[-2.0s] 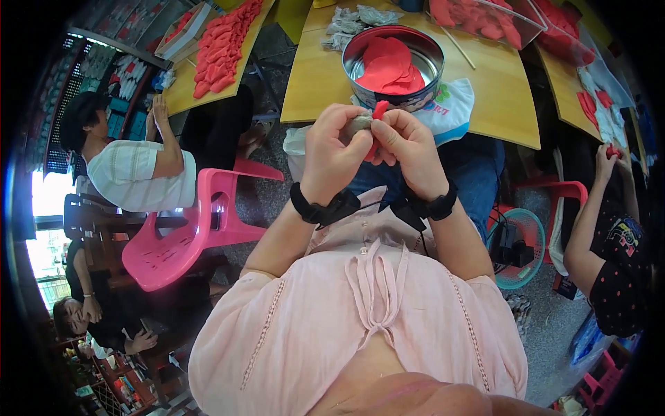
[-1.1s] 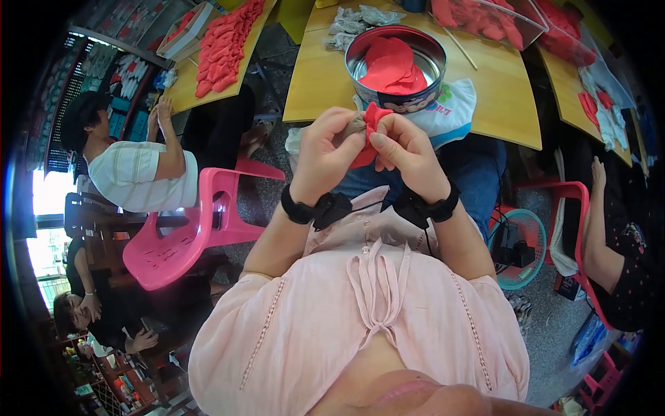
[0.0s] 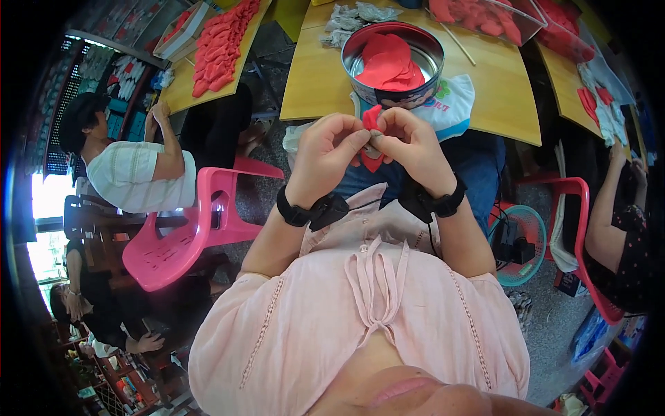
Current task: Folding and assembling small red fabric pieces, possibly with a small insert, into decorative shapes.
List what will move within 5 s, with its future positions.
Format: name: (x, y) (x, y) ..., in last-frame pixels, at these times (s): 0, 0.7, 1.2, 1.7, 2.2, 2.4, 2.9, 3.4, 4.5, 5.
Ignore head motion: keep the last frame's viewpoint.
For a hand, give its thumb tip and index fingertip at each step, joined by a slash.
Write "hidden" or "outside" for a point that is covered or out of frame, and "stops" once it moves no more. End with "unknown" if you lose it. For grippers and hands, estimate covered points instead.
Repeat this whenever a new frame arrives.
red fabric pouch: (372, 137) (370, 134) (373, 133) (377, 130) (376, 119) (368, 118) (362, 119) (369, 124) (361, 112) (358, 125)
small grey sachet insert: (373, 144) (367, 149) (369, 141) (372, 133) (375, 123) (364, 118) hidden hidden hidden hidden
left hand: (365, 134)/(365, 133) (362, 133)/(362, 131) (366, 135)/(360, 129) (371, 140)/(368, 120) (376, 136)/(367, 105) (364, 133)/(356, 101) (364, 134)/(352, 95) (353, 115)/(357, 87) (348, 116)/(361, 99) (356, 130)/(347, 108)
right hand: (375, 135)/(379, 131) (374, 137)/(374, 134) (381, 139)/(380, 135) (388, 124)/(385, 125) (389, 113)/(388, 116) (384, 119)/(384, 116) (372, 135)/(375, 116) (363, 142)/(368, 115) (366, 138)/(374, 112) (366, 148)/(374, 122)

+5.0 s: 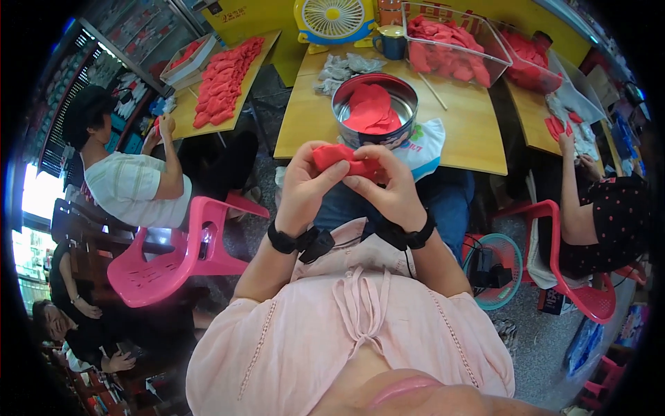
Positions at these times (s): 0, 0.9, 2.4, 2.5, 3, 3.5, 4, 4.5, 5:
red fabric pouch: (345, 160) (376, 164) (402, 146) (399, 145) (388, 133) (381, 149) (397, 149) (398, 154) (393, 150)
left hand: (343, 164)/(336, 146) (365, 176)/(359, 173) (380, 158)/(380, 155) (382, 164)/(382, 160) (376, 150)/(372, 146) (375, 134)/(377, 132) (388, 148)/(390, 139) (396, 153)/(403, 161) (391, 151)/(399, 149)
right hand: (351, 180)/(358, 158) (375, 163)/(374, 153) (391, 150)/(389, 147) (393, 146)/(388, 147) (389, 150)/(386, 144) (394, 154)/(390, 154) (405, 144)/(405, 142) (416, 134)/(405, 138) (405, 140)/(399, 138)

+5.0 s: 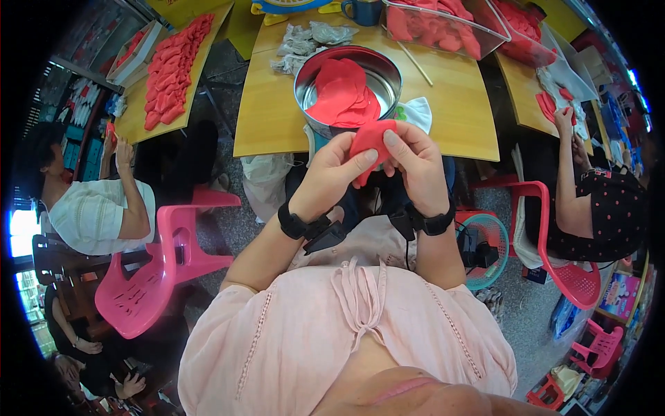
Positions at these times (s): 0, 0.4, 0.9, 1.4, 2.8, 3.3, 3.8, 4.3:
round metal tin: (347, 90) (347, 90) (347, 90) (347, 90) (347, 90) (354, 109) (431, 70) (433, 107)
white and blue printed bag: (414, 114) (414, 114) (414, 114) (414, 114) (414, 114) (414, 114) (373, 124) (363, 128)
red fabric pouch: hidden hidden hidden hidden (350, 100) (370, 91) (487, 114) (485, 133)
left hand: (371, 148)/(379, 142) (370, 147)/(377, 151) (375, 167)/(374, 156) (350, 142)/(353, 136) (334, 134)/(334, 128) (318, 105)/(310, 97) (328, 104)/(329, 104) (350, 99)/(344, 91)
right hand: (388, 136)/(379, 130) (392, 132)/(383, 128) (377, 143)/(373, 136) (382, 145)/(382, 137) (361, 115)/(361, 113) (387, 87)/(391, 76) (486, 89)/(485, 81) (479, 112)/(475, 107)

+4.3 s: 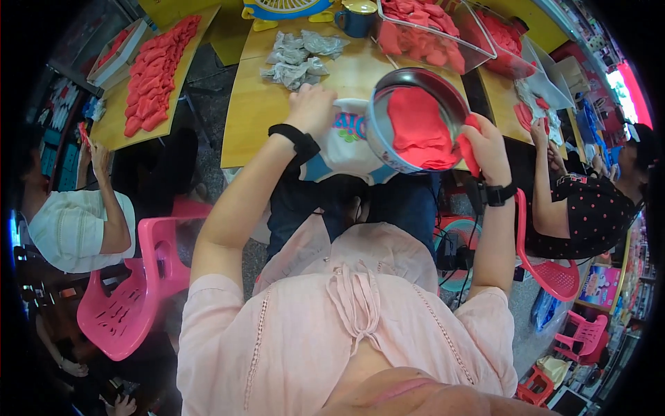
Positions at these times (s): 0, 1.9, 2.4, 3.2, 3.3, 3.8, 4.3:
round metal tin: (420, 121) (376, 110) stops
white and blue printed bag: (349, 140) (308, 122) stops
red fabric pouch: (469, 146) (354, 137) (346, 158) (348, 160) (349, 164) (351, 169) (339, 176)
left hand: (337, 111)/(331, 103) (347, 145)/(343, 141) (340, 145)/(341, 138) (345, 151)/(343, 140) (343, 151)/(344, 143) (337, 147)/(353, 151) (337, 164)/(341, 159)
right hand: (464, 126)/(460, 121) (358, 143)/(357, 138) (353, 152)/(357, 150) (362, 148)/(368, 146) (364, 149)/(370, 147) (358, 163)/(356, 150) (351, 169)/(352, 164)

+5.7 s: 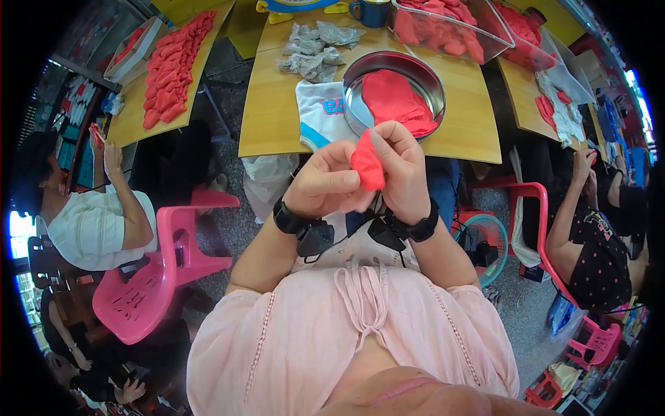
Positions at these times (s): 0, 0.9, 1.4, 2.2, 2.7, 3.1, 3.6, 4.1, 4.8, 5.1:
white and blue printed bag: (324, 111) (324, 111) (324, 111) (324, 111) (340, 130) (343, 132) (322, 108) stops
red fabric pouch: (367, 162) (415, 94) stops
red fabric pouch: hidden hidden (384, 98) (380, 112) (411, 107) (380, 122) (361, 119) (354, 127) (363, 140) (363, 142)
left hand: (349, 166)/(365, 165) (346, 136)/(345, 117) (340, 121)/(337, 105) (363, 119)/(372, 124) (316, 85)/(312, 89) (337, 86)/(329, 86) (351, 124)/(356, 132) (357, 129)/(353, 140) (352, 144)/(354, 128) (354, 143)/(356, 134)
right hand: (376, 134)/(371, 132) (405, 107)/(407, 100) (398, 114)/(406, 108) (401, 116)/(387, 115) (426, 116)/(419, 105) (397, 128)/(390, 118) (381, 127)/(378, 116) (368, 141)/(368, 136) (375, 142)/(372, 146) (377, 138)/(374, 146)

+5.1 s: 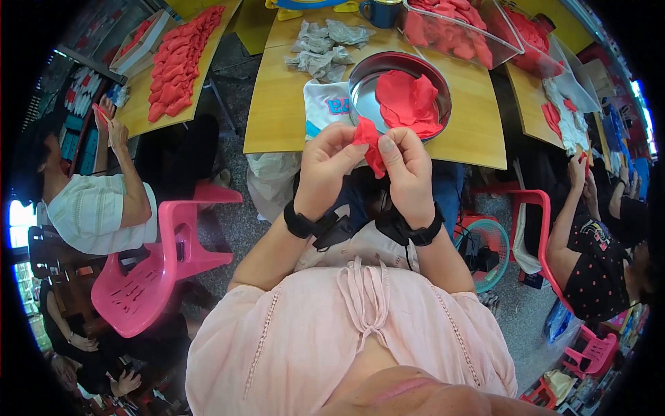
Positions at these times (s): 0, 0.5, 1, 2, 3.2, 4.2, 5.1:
red fabric pouch: (369, 144) (374, 150) (376, 152) (357, 156) (383, 151) (335, 134) (369, 84)
left hand: (359, 144)/(362, 134) (354, 128)/(370, 129) (356, 138)/(376, 141) (349, 149)/(354, 140) (362, 155)/(377, 153) (350, 150)/(345, 143) (386, 100)/(379, 98)
right hand: (383, 139)/(380, 148) (382, 139)/(378, 148) (387, 139)/(389, 136) (362, 168)/(368, 165) (400, 129)/(400, 134) (421, 107)/(422, 104) (440, 92)/(446, 93)

